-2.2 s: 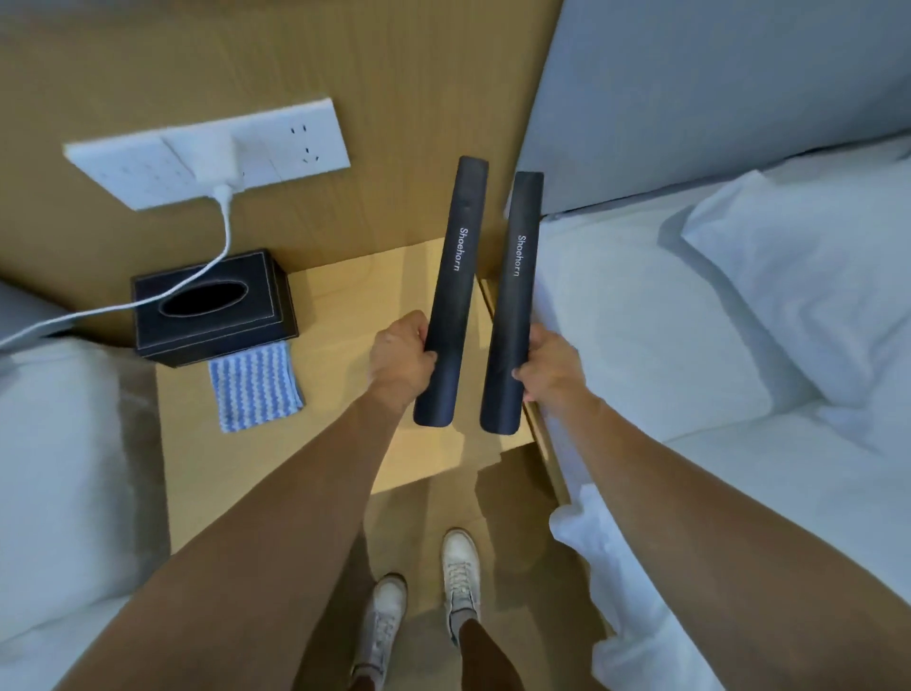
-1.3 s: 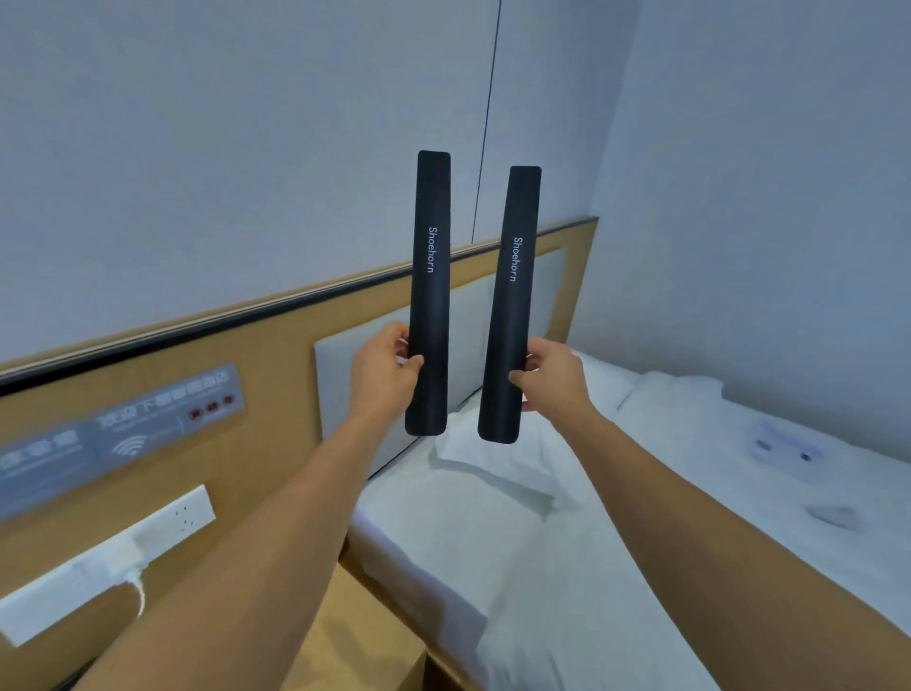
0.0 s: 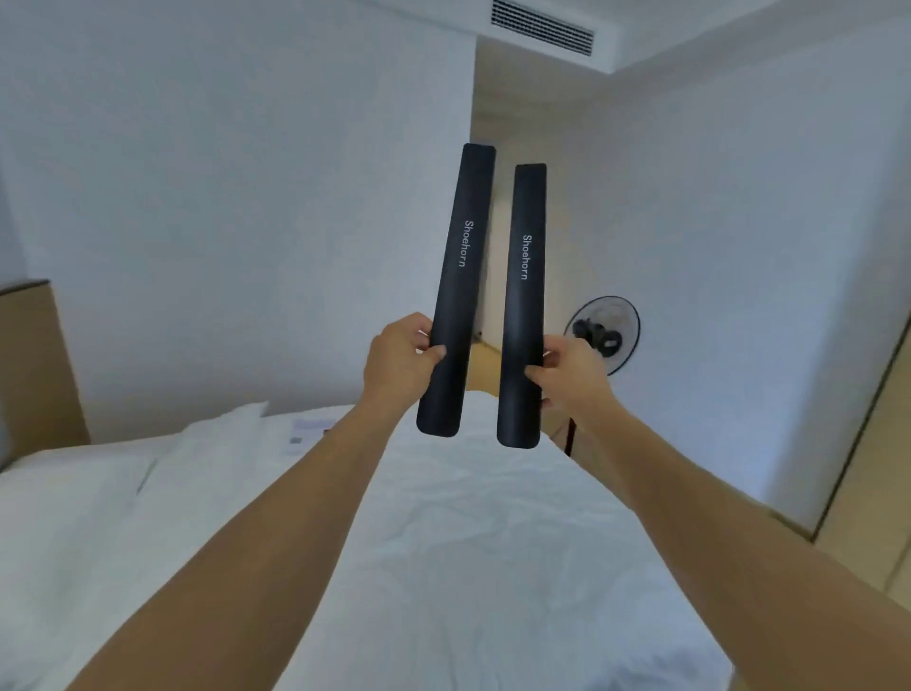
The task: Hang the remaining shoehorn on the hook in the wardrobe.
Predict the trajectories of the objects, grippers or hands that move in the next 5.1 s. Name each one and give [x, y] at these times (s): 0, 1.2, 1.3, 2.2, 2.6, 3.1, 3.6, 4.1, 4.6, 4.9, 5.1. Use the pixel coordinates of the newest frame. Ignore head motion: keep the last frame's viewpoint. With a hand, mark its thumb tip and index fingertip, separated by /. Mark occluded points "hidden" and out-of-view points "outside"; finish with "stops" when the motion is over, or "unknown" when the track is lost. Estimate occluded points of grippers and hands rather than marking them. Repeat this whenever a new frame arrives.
black shoehorn: [458, 291] [883, 295] outside outside [879, 278] [823, 276] [760, 269] [712, 265] [669, 256] [646, 257] [629, 254]
black shoehorn: [524, 306] outside outside outside outside [847, 280] [781, 272] [725, 267] [674, 258] [652, 260] [637, 257]
left hand: [440, 346]/[437, 338] [856, 337]/[857, 328] [886, 333]/[885, 324] [893, 304]/[893, 299] [862, 302]/[865, 297] [815, 295]/[817, 292] [756, 285]/[755, 281] [710, 279]/[708, 275] [667, 268]/[667, 265] [645, 268]/[645, 266] [628, 265]/[629, 262]
right hand: [530, 373]/[524, 356] outside outside outside outside/[909, 306] [849, 305]/[843, 298] [784, 292]/[779, 286] [727, 284]/[724, 279] [675, 272]/[674, 267] [652, 273]/[653, 269] [638, 269]/[637, 265]

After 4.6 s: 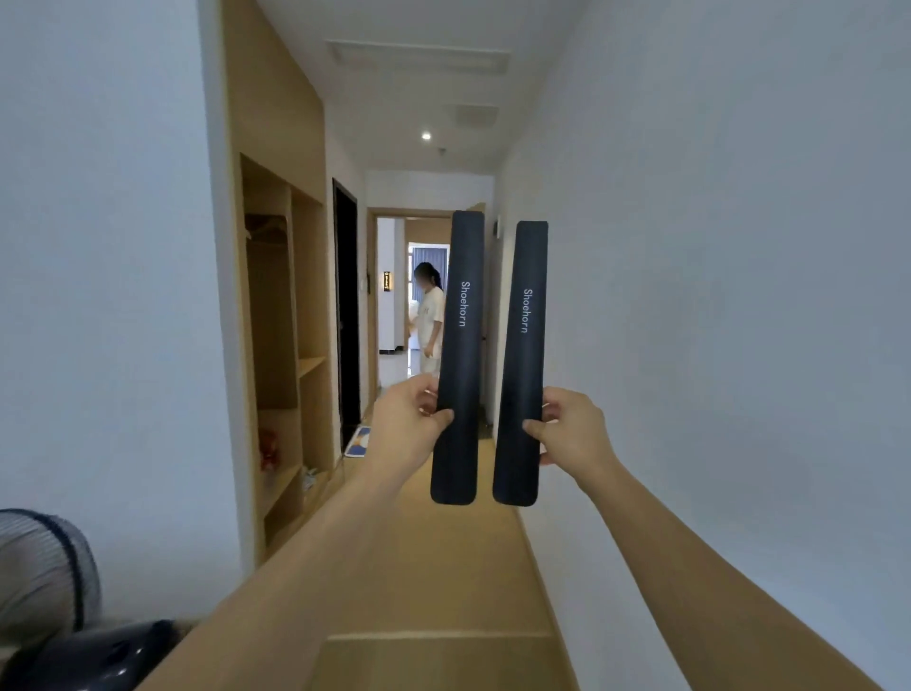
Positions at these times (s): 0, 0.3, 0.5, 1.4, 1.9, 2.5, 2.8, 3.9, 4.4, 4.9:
black shoehorn: [461, 358] [470, 349] [474, 333] [464, 303] [435, 302] [404, 295] [393, 294] [329, 285] [292, 289] [265, 284]
black shoehorn: [524, 363] [518, 357] [518, 340] [487, 305] [451, 304] [417, 298] [405, 297] [335, 288] [295, 291] [260, 290]
left hand: [451, 412]/[451, 397] [463, 388]/[463, 378] [470, 365]/[470, 357] [462, 323]/[462, 318] [433, 319]/[435, 313] [402, 309]/[403, 305] [392, 307]/[392, 304] [328, 295]/[331, 294] [291, 299]/[294, 297] [265, 295]/[270, 293]
right hand: [526, 422]/[521, 403] [519, 400]/[517, 386] [520, 375]/[519, 364] [489, 326]/[487, 320] [454, 321]/[453, 319] [420, 311]/[419, 309] [408, 310]/[406, 308] [338, 299]/[336, 296] [297, 302]/[299, 298] [264, 302]/[267, 298]

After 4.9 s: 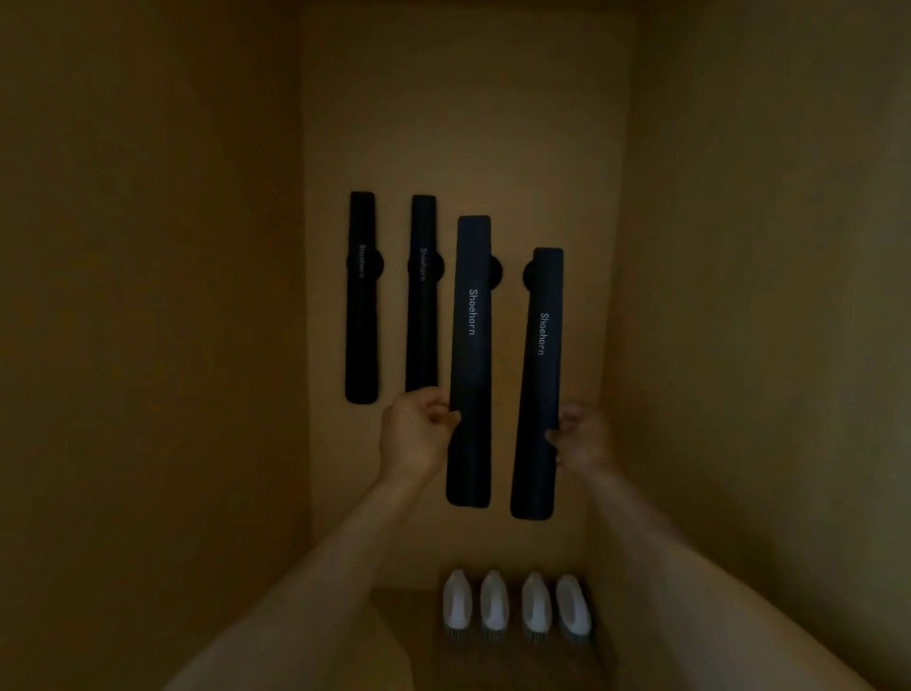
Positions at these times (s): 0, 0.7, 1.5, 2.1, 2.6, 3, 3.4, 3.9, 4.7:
black shoehorn: [471, 362] [479, 319] [479, 309] stops
black shoehorn: [539, 383] [547, 346] [545, 327] [546, 320] [540, 313] stops
left hand: [454, 415]/[465, 412] [459, 359]/[465, 366] [455, 342]/[460, 350] [460, 342]/[459, 349] [464, 336]/[461, 345] [465, 336]/[462, 344] [464, 336]/[461, 344] [466, 338]/[462, 345] [406, 320]/[405, 320]
right hand: [553, 439]/[543, 427] [559, 391]/[548, 380] [557, 368]/[549, 358] [556, 360]/[553, 351] [548, 351]/[550, 344] [551, 348]/[553, 343] [549, 349]/[552, 343] [549, 349]/[553, 344] [507, 322]/[509, 319]

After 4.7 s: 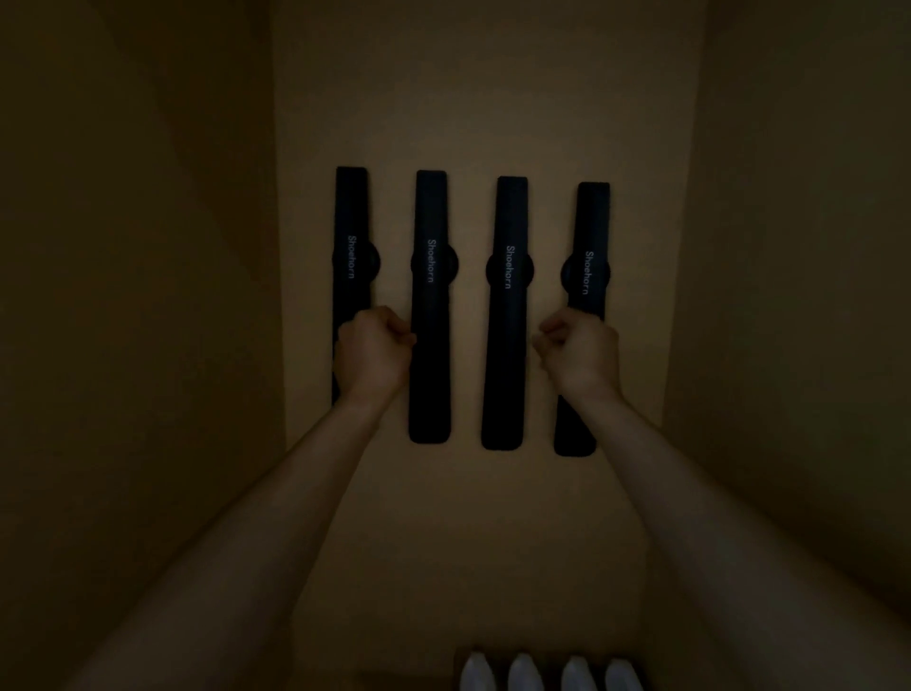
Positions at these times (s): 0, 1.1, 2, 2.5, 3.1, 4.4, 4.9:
left hand: [407, 333]/[406, 332] [409, 327]/[407, 340] [410, 331]/[405, 344] [403, 329]/[404, 338] [353, 314]/[357, 323] [325, 315]/[332, 320] [321, 318]/[330, 316]
right hand: [541, 334]/[542, 330] [452, 331]/[449, 342] [447, 335]/[448, 342] [445, 334]/[454, 336] [446, 342]/[453, 340] [371, 331]/[377, 335] [369, 332]/[375, 339]

